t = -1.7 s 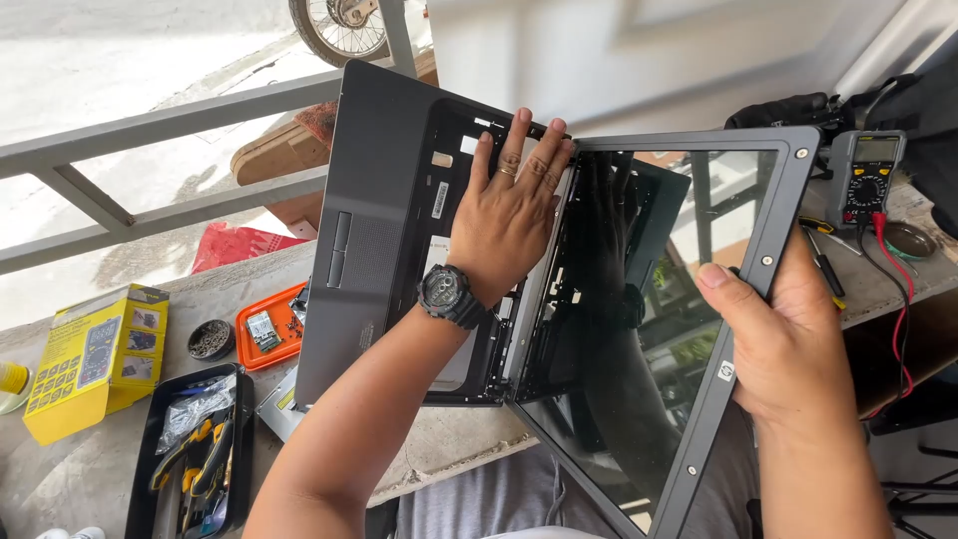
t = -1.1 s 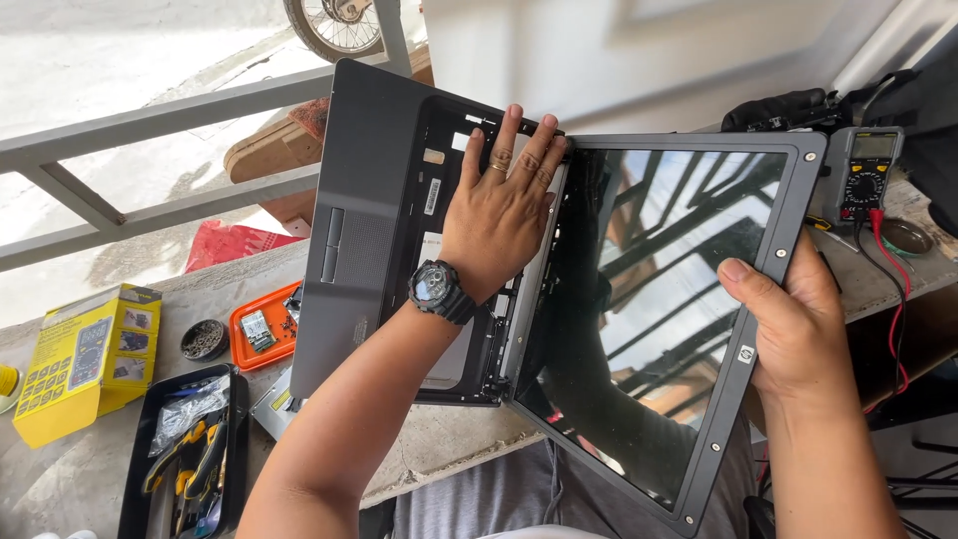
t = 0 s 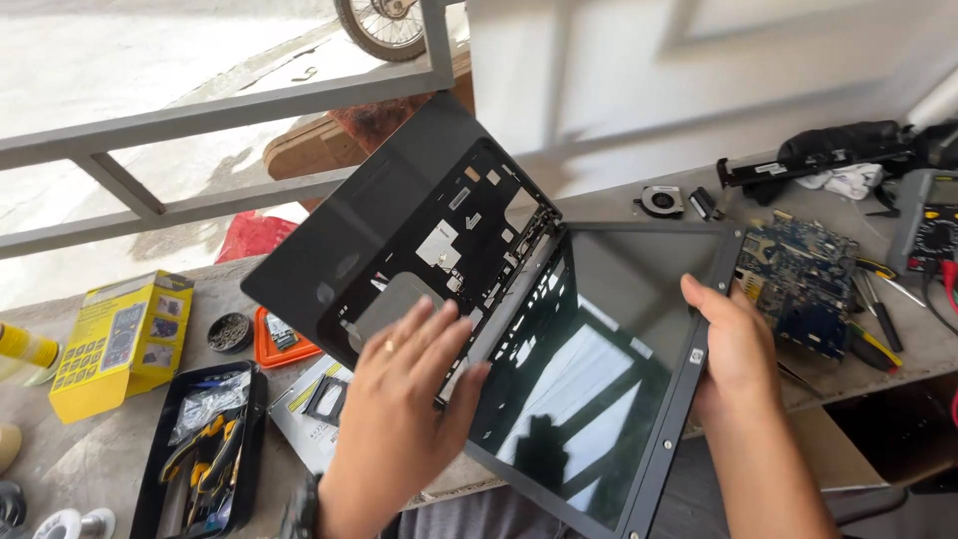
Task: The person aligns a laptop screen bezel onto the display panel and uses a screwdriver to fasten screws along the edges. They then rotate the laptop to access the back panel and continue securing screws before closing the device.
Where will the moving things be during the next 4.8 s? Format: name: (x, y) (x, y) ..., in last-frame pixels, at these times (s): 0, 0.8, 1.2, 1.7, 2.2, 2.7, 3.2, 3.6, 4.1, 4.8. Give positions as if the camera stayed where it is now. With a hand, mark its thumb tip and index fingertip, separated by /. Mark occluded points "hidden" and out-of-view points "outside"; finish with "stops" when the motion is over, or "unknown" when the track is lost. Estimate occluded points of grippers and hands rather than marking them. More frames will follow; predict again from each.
partly disassembled HP laptop: (506, 311) (489, 353) (495, 350) (501, 347) (497, 350) (500, 340) (495, 353) (491, 357) (487, 358) (472, 372)
black precision screwdriver: hidden (729, 358) (729, 358) (729, 358) (737, 348) (746, 338) (746, 329) (773, 330) (652, 373) (723, 404)
left hand: (479, 368)/(473, 328) (488, 497)/(479, 452) (498, 495)/(475, 422) (488, 484)/(470, 420) (481, 484)/(470, 422) (483, 472)/(464, 409) (477, 488)/(474, 422) (462, 486)/(472, 428) (464, 489)/(471, 430) (497, 520)/(516, 497)
right hand: (688, 282)/(684, 266) (666, 327)/(659, 317) (685, 318)/(668, 296) (709, 343)/(686, 332) (758, 357)/(726, 344) (765, 336)/(752, 321) (763, 347)/(745, 317) (782, 333)/(800, 300) (668, 376)/(675, 335) (730, 404)/(763, 363)

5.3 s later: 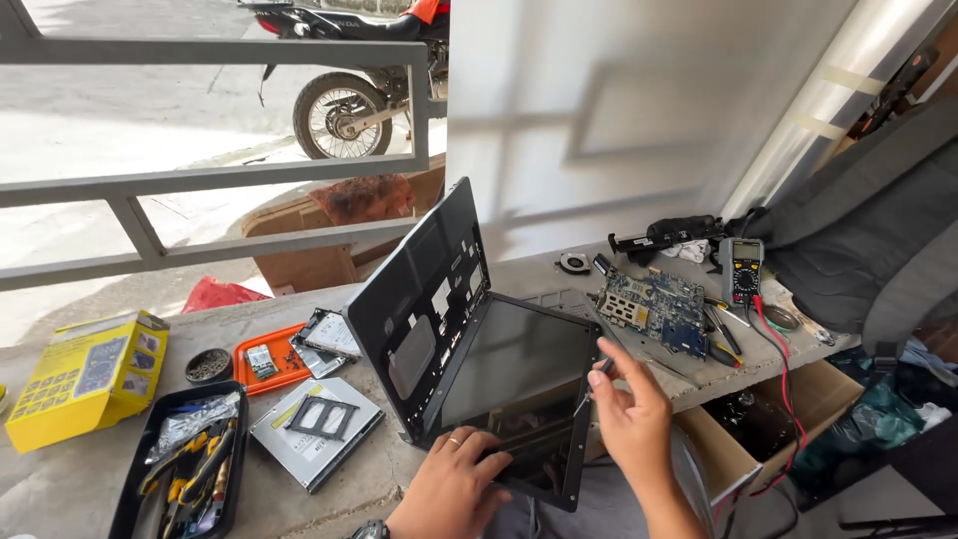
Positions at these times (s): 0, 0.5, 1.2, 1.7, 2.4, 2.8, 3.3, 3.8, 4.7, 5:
partly disassembled HP laptop: (454, 359) (456, 362) (441, 362) (434, 364) (442, 363) (437, 365) stops
black precision screwdriver: (593, 382) (574, 374) (640, 398) (635, 402) (627, 394) (614, 403) (607, 403) (609, 392) (602, 398) (607, 405)
left hand: (504, 498)/(509, 459) (559, 493)/(539, 412) (568, 444)/(536, 390) (568, 420)/(529, 377) (590, 426)/(600, 424) (589, 443)/(584, 428) (579, 443)/(577, 448) (579, 451)/(577, 453) (587, 435)/(588, 429) (585, 430)/(581, 433)
right hand: (596, 379)/(601, 346) (569, 377)/(553, 347) (635, 405)/(643, 374) (633, 409)/(642, 381) (625, 395)/(631, 370) (601, 403)/(611, 380) (610, 404)/(602, 387) (610, 394)/(614, 356) (596, 408)/(591, 389) (593, 411)/(596, 393)

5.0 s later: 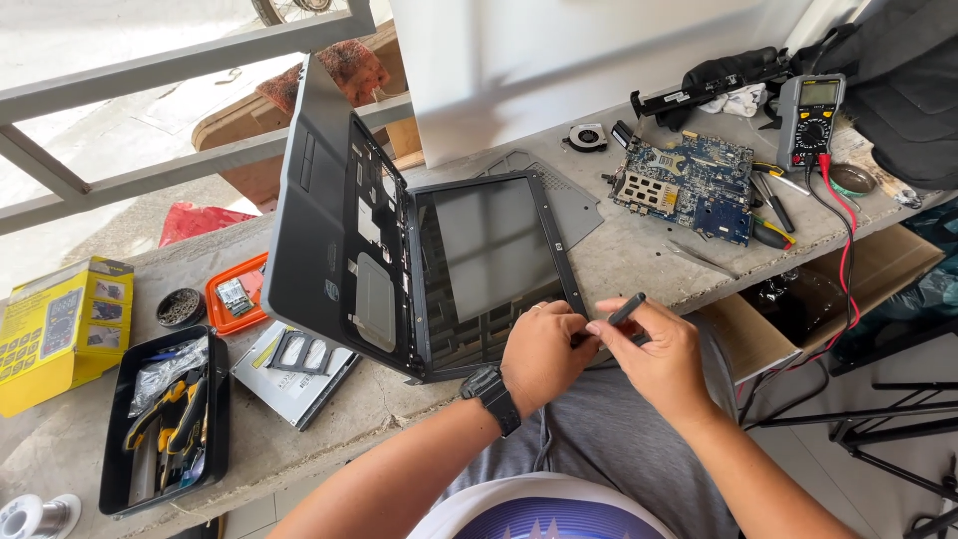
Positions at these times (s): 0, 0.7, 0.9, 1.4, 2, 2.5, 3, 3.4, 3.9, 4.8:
black precision screwdriver: (614, 319) (642, 301) (677, 280) (634, 285) (612, 259) (584, 245) (596, 254) (603, 250) (616, 244) (666, 199)
left hand: (592, 340)/(587, 343) (597, 339)/(589, 339) (591, 294)/(580, 291) (585, 247)/(588, 240) (565, 290)/(578, 287) (589, 280)/(588, 283) (582, 286)/(581, 284) (585, 289)/(587, 288) (586, 289)/(587, 287) (591, 237)/(590, 240)
right hand: (597, 324)/(601, 303) (623, 316)/(631, 288) (653, 292)/(668, 266) (615, 307)/(681, 241) (597, 274)/(640, 218) (581, 239)/(560, 227) (577, 272)/(585, 248) (589, 273)/(588, 244) (605, 267)/(608, 232) (648, 224)/(667, 180)

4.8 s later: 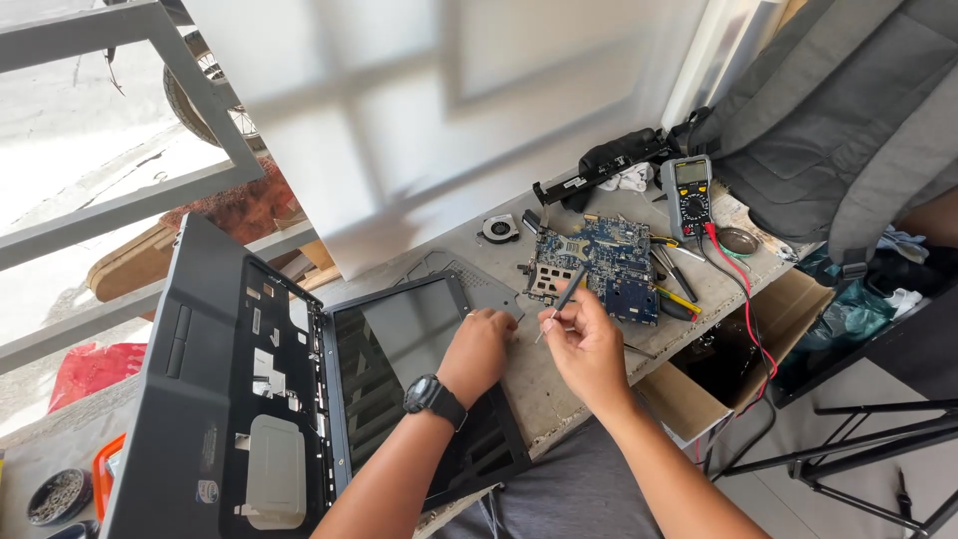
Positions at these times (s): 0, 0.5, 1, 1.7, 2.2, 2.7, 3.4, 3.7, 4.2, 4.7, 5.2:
black precision screwdriver: (563, 299) (481, 281) (472, 277) (468, 263) (457, 265) (465, 274) (476, 267) (512, 256) (516, 248) (460, 240) (459, 239)
left hand: (510, 330)/(510, 332) (449, 311)/(459, 293) (457, 310)/(470, 292) (463, 291)/(470, 293) (469, 291)/(463, 294) (460, 298)/(462, 299) (468, 302)/(465, 300) (479, 306)/(470, 308) (477, 287)/(482, 289) (447, 279)/(449, 260) (447, 282)/(453, 266)
right hand: (551, 325)/(561, 281) (484, 293)/(486, 234) (475, 287)/(469, 233) (453, 257)/(444, 244) (456, 256)/(436, 238) (458, 290)/(456, 281) (469, 282)/(466, 262) (501, 268)/(505, 245) (511, 268)/(536, 202) (461, 250)/(461, 201) (460, 250)/(457, 199)

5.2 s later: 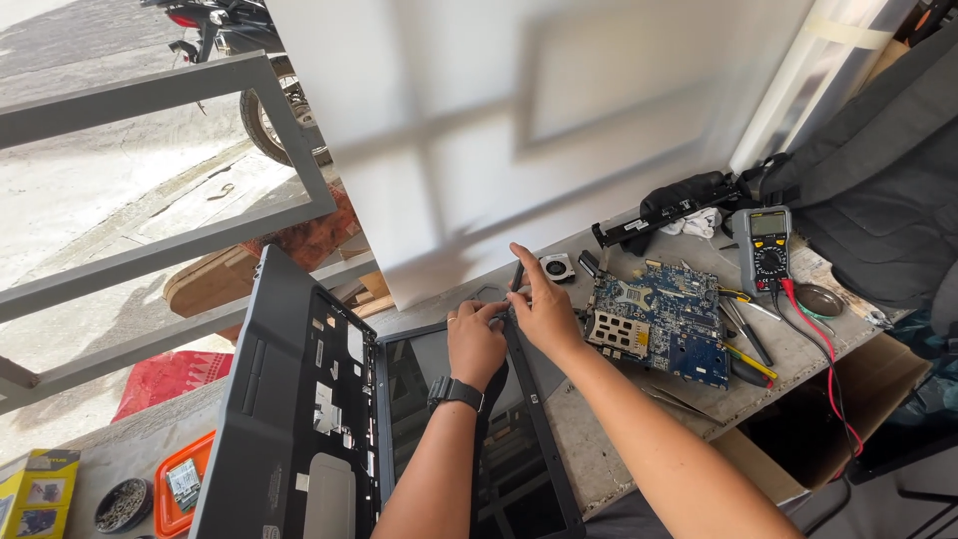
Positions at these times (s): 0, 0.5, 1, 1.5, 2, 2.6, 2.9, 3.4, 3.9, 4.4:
black precision screwdriver: (513, 283) (509, 275) (490, 282) (510, 288) (503, 287) (549, 277) (603, 301) (534, 285) (371, 308) (365, 308)
left hand: (496, 323)/(503, 306) (503, 311)/(504, 306) (501, 306)/(505, 303) (502, 309)/(505, 307) (499, 316)/(500, 315) (503, 314)/(494, 318) (566, 368)/(558, 367) (535, 374)/(528, 371) (488, 467)/(453, 428) (502, 468)/(467, 428)
right hand: (514, 294)/(515, 243) (495, 273)/(500, 260) (474, 284)/(468, 265) (502, 302)/(500, 289) (499, 302)/(499, 289) (539, 291)/(539, 275) (591, 315)/(595, 298) (527, 306)/(561, 235) (368, 323)/(360, 274) (365, 326)/(353, 278)

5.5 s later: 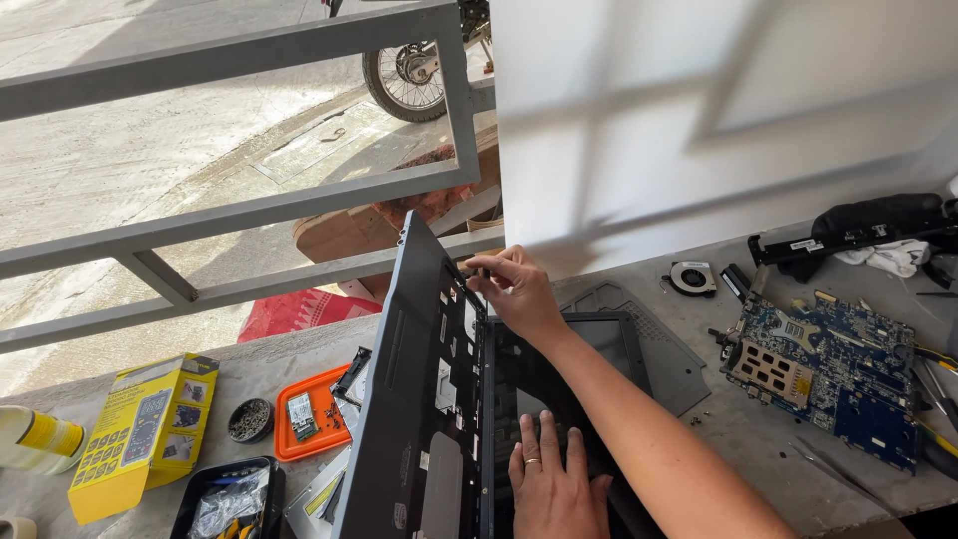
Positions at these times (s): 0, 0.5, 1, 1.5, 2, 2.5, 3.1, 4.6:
black precision screwdriver: (482, 275) (480, 276) (492, 279) (492, 286) (499, 281) (583, 287) (729, 348) (493, 326)
right hand: (466, 284)/(464, 263) (471, 277)/(463, 265) (476, 290)/(477, 279) (483, 299)/(484, 280) (487, 295)/(490, 281) (571, 301)/(575, 290) (706, 361)/(704, 360) (486, 343)/(484, 298)

